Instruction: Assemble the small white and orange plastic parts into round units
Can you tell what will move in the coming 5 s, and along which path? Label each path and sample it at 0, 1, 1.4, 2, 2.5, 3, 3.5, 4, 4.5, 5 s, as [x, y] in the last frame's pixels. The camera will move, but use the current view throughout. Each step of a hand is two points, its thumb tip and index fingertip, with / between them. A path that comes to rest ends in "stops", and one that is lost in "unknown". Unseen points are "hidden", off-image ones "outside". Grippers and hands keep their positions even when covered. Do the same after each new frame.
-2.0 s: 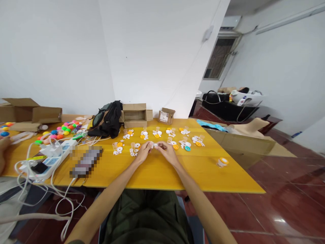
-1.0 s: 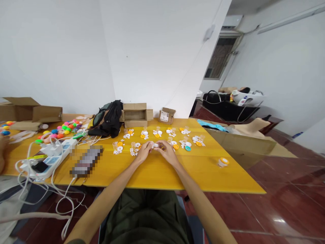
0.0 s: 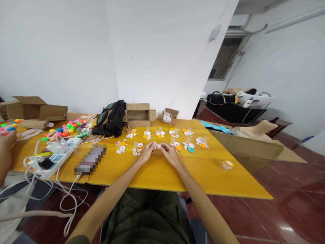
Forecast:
left hand: [157, 142]/[155, 149] [157, 142]/[155, 149] [157, 142]/[155, 149] [158, 143]/[157, 149] [158, 143]/[156, 149] [159, 147]/[159, 144] stops

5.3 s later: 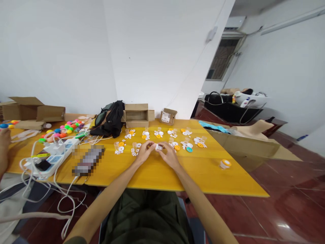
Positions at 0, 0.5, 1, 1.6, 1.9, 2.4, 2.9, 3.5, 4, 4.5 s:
round white and orange plastic unit: [158, 147] [158, 147] [159, 146] [199, 155] [207, 160] stops
white plastic disc: [139, 145] [139, 145] [139, 145] [139, 145] [139, 145] [139, 145] [139, 145] [139, 144] [139, 143] [145, 142]
left hand: [157, 145]/[156, 145] [156, 145]/[156, 145] [156, 146]/[157, 143] [149, 143]/[152, 143] [151, 145]/[155, 147] [159, 157]/[160, 158] [158, 156]/[160, 157] [147, 150]/[150, 145] [140, 144]/[141, 141] [145, 143]/[146, 142]
right hand: [157, 149]/[155, 146] [157, 149]/[155, 146] [159, 149]/[156, 143] [193, 154]/[197, 151] [203, 159]/[204, 155] [182, 160]/[185, 149] [165, 147]/[170, 136] [159, 149]/[161, 139] [146, 152]/[139, 148] [147, 150]/[144, 147]

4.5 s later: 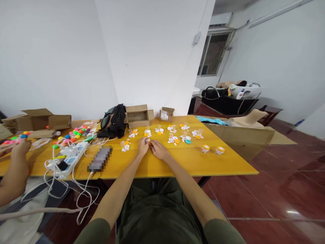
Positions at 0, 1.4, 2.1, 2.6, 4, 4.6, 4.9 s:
white plastic disc: [147, 140] [151, 141] hidden hidden [154, 148] stops
left hand: [147, 141]/[149, 140] [141, 146]/[144, 141] [144, 148]/[147, 147] [141, 146]/[146, 145] [143, 148]/[146, 147] [147, 150]/[148, 152] [150, 149]/[150, 152]
right hand: [150, 147]/[147, 145] [154, 145]/[149, 143] [152, 147]/[151, 148] stops

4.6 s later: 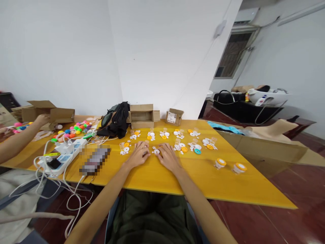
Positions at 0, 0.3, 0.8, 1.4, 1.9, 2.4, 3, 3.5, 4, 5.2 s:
white plastic disc: [156, 152] [157, 152] [159, 148] [158, 148] [161, 146] stops
left hand: [148, 154]/[149, 157] [152, 154]/[152, 157] [153, 155]/[154, 158] [149, 158]/[152, 157] [155, 155]/[156, 156] [156, 154]/[157, 154] [155, 154]/[156, 151] [155, 154]/[154, 150] [156, 154]/[155, 148] [152, 152]/[155, 148]
right hand: [156, 153]/[154, 150] [156, 153]/[155, 151] [159, 149]/[158, 149] [158, 149]/[157, 149] [160, 145]/[160, 146] stops

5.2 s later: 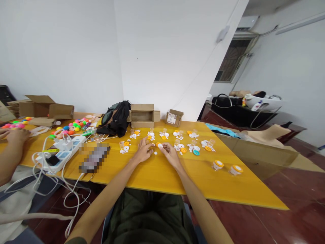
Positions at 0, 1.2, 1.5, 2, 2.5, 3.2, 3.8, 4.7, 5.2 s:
white plastic disc: [160, 146] [159, 146] [160, 146] [160, 145] [160, 145] [160, 146] [159, 148] [156, 151] [156, 152]
left hand: [151, 151]/[155, 147] [152, 149]/[154, 148] [150, 151]/[154, 152] [148, 150]/[153, 152] [148, 150]/[154, 150] [154, 152]/[156, 154] [152, 147]/[155, 148] [152, 150]/[156, 151] [153, 151]/[156, 152]
right hand: [159, 146]/[159, 147] [159, 146]/[158, 147] [159, 146]/[159, 146] [159, 145]/[159, 147] [159, 146]/[159, 147] [159, 146]/[159, 147] [158, 148]/[158, 148] [154, 152]/[154, 152] [154, 152]/[154, 152]

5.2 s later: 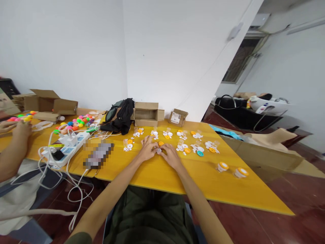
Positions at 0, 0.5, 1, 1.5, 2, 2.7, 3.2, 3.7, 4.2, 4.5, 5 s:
left hand: [156, 150]/[159, 151] [150, 141]/[153, 141] [147, 141]/[151, 138] [146, 141]/[150, 138] [147, 141]/[150, 139] [149, 143]/[153, 141] [153, 148]/[158, 148] [157, 153]/[159, 150] stops
right hand: [157, 151]/[157, 151] [157, 152]/[157, 151] [154, 151]/[151, 152] [157, 152]/[151, 152] [157, 151]/[152, 152] [156, 151]/[153, 153] [160, 157]/[157, 158] [162, 156]/[159, 158] [164, 151]/[162, 154] [162, 149]/[160, 151] [162, 150]/[159, 153]

